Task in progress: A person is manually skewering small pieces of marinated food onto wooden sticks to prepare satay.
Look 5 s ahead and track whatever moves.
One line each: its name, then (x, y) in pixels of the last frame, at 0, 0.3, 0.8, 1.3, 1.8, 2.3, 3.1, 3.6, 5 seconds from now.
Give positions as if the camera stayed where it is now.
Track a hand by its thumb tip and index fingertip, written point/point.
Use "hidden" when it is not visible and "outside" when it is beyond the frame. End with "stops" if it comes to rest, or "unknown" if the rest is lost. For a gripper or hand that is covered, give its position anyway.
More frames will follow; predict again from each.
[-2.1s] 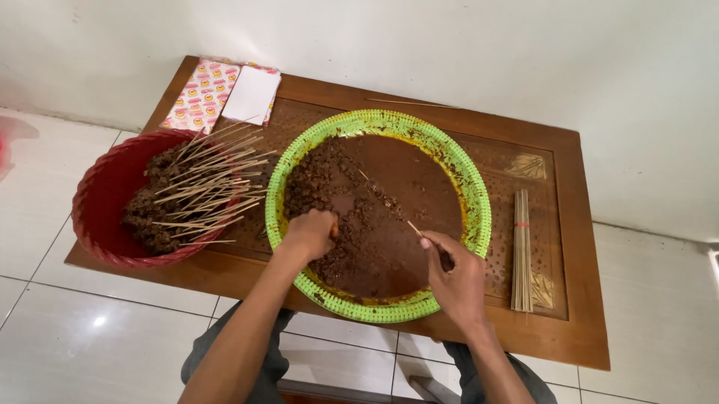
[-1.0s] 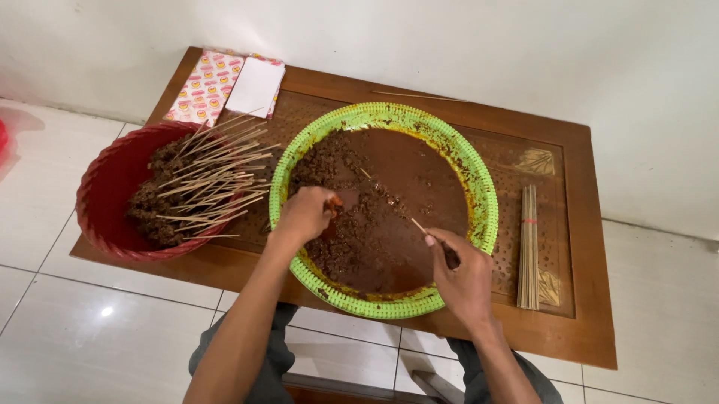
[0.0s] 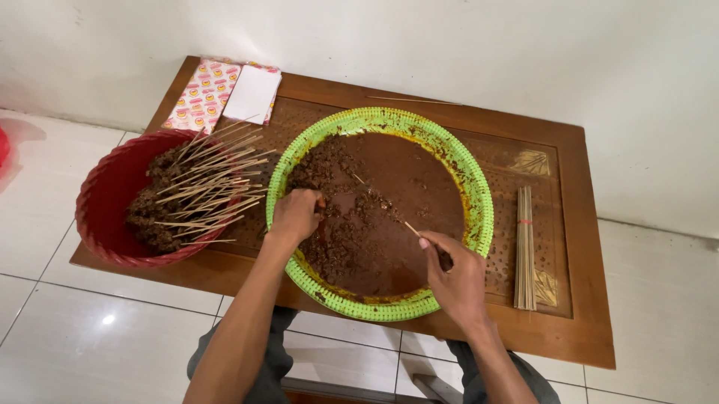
marinated meat piece: hidden (340, 178) (343, 177) (351, 179) (358, 185) (357, 184) hidden hidden hidden
left hand: (317, 217)/(321, 203) (342, 184)/(341, 172) (339, 176)/(340, 171) (345, 181)/(349, 175) (353, 183)/(356, 176) (352, 190)/(362, 195) (399, 233)/(389, 228) (327, 234)/(324, 229) (335, 230)/(334, 207)
right hand: (426, 240)/(418, 232) (424, 241)/(416, 233) (421, 243)/(414, 235) (422, 242)/(415, 233) (421, 241)/(415, 234) (421, 243)/(416, 234) (194, 152)/(189, 152) (426, 139)/(425, 133) (521, 256)/(529, 261)

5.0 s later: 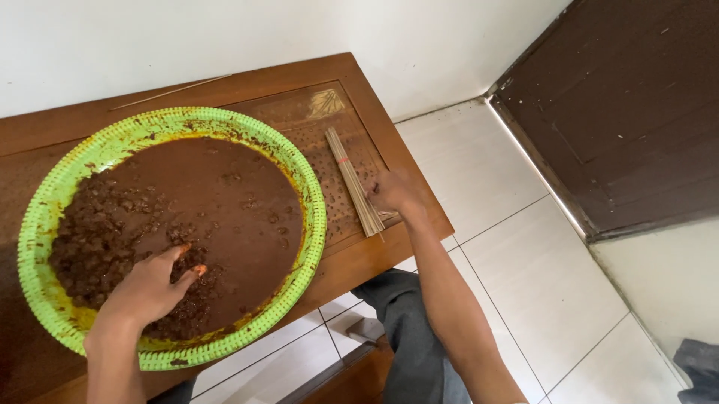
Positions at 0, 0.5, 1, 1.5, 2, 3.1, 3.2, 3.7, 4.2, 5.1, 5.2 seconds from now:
wooden satay skewer: hidden (374, 213) (370, 229) (277, 150) (219, 146) (202, 179) (194, 184) (194, 206) (190, 220) stops
marinated meat piece: hidden hidden hidden hidden hidden hidden hidden (122, 215) (122, 211) (169, 216) (181, 217)
left hand: (196, 271)/(183, 247) (206, 269)/(195, 245) (205, 268)/(191, 248) (163, 259)/(147, 242) (112, 242)/(97, 223) (134, 227)/(118, 208) (134, 222)/(120, 208) (110, 215)/(128, 205) (109, 211)/(126, 205) (163, 216)/(167, 212) (179, 216)/(183, 214)
right hand: (379, 193)/(384, 195) (384, 220)/(390, 228) (386, 250)/(389, 258) (294, 192)/(292, 196) (261, 180)/(247, 175) (258, 205)/(241, 200) (258, 204)/(241, 201) (249, 226)/(240, 224) (255, 235)/(234, 221) stops

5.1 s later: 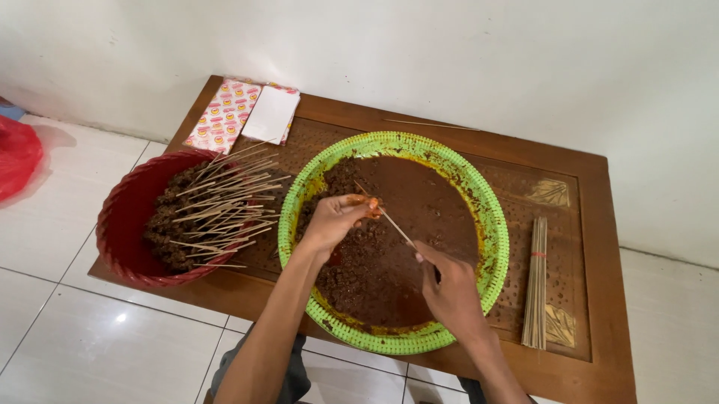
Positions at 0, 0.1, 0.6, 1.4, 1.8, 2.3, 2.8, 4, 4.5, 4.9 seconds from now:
wooden satay skewer: (390, 220) (389, 217) (400, 209) (416, 200) (414, 203) (411, 204) (410, 206) (407, 210) (404, 217) (393, 220)
marinated meat piece: (377, 208) (385, 214) (409, 221) (425, 213) (424, 216) (422, 218) (420, 219) (418, 222) (415, 228) (408, 230)
left hand: (374, 206)/(377, 204) (385, 213)/(386, 212) (391, 216)/(393, 213) (338, 217)/(341, 195) (325, 213)/(326, 191) (322, 220)/(323, 193) (315, 217)/(316, 199) (339, 229)/(338, 223) (349, 191)/(351, 189) (345, 190)/(345, 187)
right hand: (426, 266)/(415, 242) (424, 264)/(415, 239) (427, 256)/(422, 243) (446, 243)/(437, 243) (447, 245)/(437, 246) (444, 247)/(435, 246) (444, 249)/(435, 247) (442, 250)/(436, 246) (438, 255)/(430, 247) (436, 256)/(429, 245)

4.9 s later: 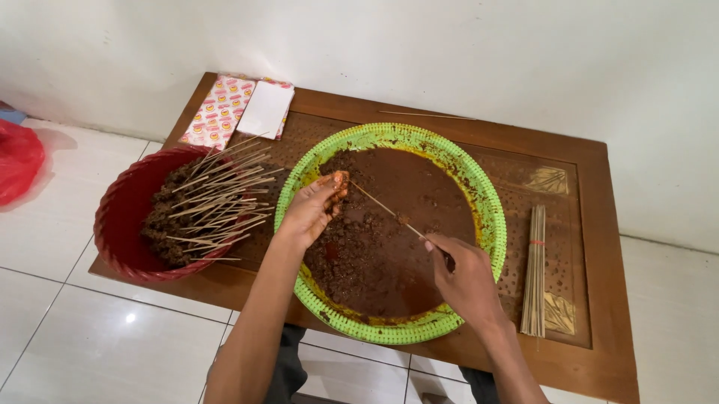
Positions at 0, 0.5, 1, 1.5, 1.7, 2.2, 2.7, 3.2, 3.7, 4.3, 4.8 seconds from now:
wooden satay skewer: (388, 210) (386, 213) (383, 213) (383, 213) (385, 214) (408, 193) (413, 190) (409, 192) (397, 203) (388, 208) (387, 204)
marinated meat piece: (402, 220) (401, 222) (398, 223) (396, 222) (397, 222) (418, 204) (423, 201) (421, 204) (410, 213) (399, 218) (398, 216)
marinated meat piece: (343, 180) (345, 183) (349, 187) (370, 202) (375, 206) (404, 186) (408, 182) (405, 185) (393, 196) (382, 201) (385, 200)
marinated meat piece: hidden hidden hidden hidden hidden hidden hidden hidden (351, 180) (350, 174) (376, 193)
left hand: (339, 182)/(340, 179) (342, 182)/(343, 179) (345, 187)/(348, 183) (366, 205)/(372, 197) (374, 210)/(379, 203) (328, 191)/(328, 171) (327, 187)/(324, 175) (318, 188)/(321, 181) (353, 180)/(350, 176) (345, 171)/(350, 169) (376, 193)/(377, 189)
right hand: (431, 245)/(424, 235) (429, 248)/(423, 237) (425, 250)/(416, 236) (424, 251)/(415, 237) (426, 252)/(418, 239) (443, 232)/(435, 225) (449, 231)/(440, 222) (448, 233)/(437, 224) (438, 240)/(428, 232) (427, 246)/(420, 236) (425, 248)/(418, 236)

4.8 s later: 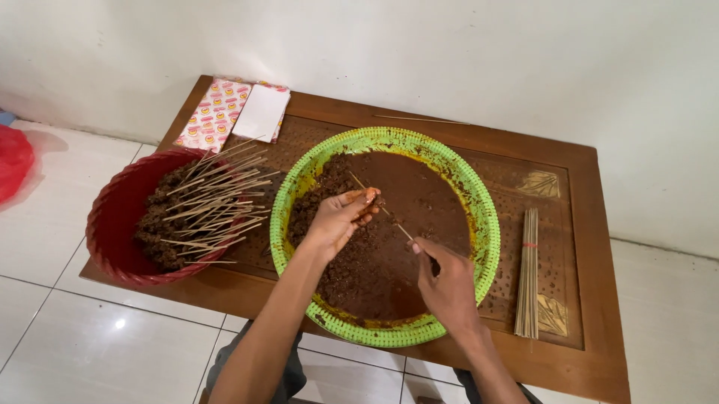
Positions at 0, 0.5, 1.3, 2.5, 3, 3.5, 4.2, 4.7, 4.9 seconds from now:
wooden satay skewer: (383, 208) (386, 210) (388, 209) (411, 195) (373, 211) (377, 212) (382, 213) (385, 211) (401, 194)
marinated meat piece: (393, 219) (398, 221) (396, 219) (420, 206) (387, 223) (391, 224) (394, 224) (397, 219) (411, 207)
marinated meat piece: (372, 196) (378, 204) (383, 201) (406, 189) (370, 207) (372, 207) (377, 210) hidden hidden
marinated meat piece: hidden hidden hidden (335, 184) (335, 175) (341, 179) (350, 186) (370, 197) (389, 179)
left hand: (371, 196)/(373, 192) (379, 203)/(380, 200) (383, 196)/(384, 196) (341, 185)/(346, 179) (329, 179)/(334, 172) (338, 178)/(347, 172) (350, 189)/(356, 181) (371, 201)/(376, 192) (344, 170)/(354, 166)
right hand: (420, 251)/(413, 239) (426, 249)/(418, 239) (420, 249)/(413, 241) (444, 238)/(435, 231) (413, 257)/(408, 241) (417, 258)/(410, 243) (423, 261)/(414, 242) (423, 252)/(415, 243) (433, 246)/(423, 233)

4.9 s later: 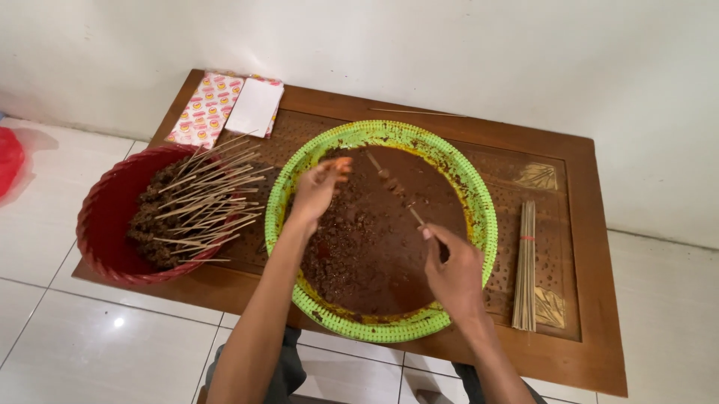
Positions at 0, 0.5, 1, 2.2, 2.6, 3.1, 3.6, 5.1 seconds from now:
wooden satay skewer: (397, 190) (415, 186) (393, 198) (375, 205) (375, 205) (382, 203) (416, 188) (378, 209)
marinated meat piece: (407, 202) (425, 197) (404, 208) (385, 215) (386, 218) (392, 215) (423, 198) (387, 218)
marinated meat piece: (384, 174) (401, 166) (380, 182) hidden hidden hidden hidden hidden
marinated meat piece: hidden hidden (341, 171) (336, 167) (340, 167) (363, 181) (400, 160) (357, 187)
left hand: (338, 166)/(349, 162) (337, 193)/(341, 178) (347, 173)/(342, 164) (331, 171)/(332, 162) (338, 171)/(340, 164) (360, 183)/(360, 178) (334, 195)/(349, 171) (336, 172)/(343, 170)
right hand: (429, 241)/(419, 229) (446, 228)/(436, 222) (429, 239)/(420, 230) (410, 251)/(404, 237) (410, 252)/(404, 238) (415, 251)/(407, 239) (442, 230)/(430, 227) (414, 247)/(408, 239)

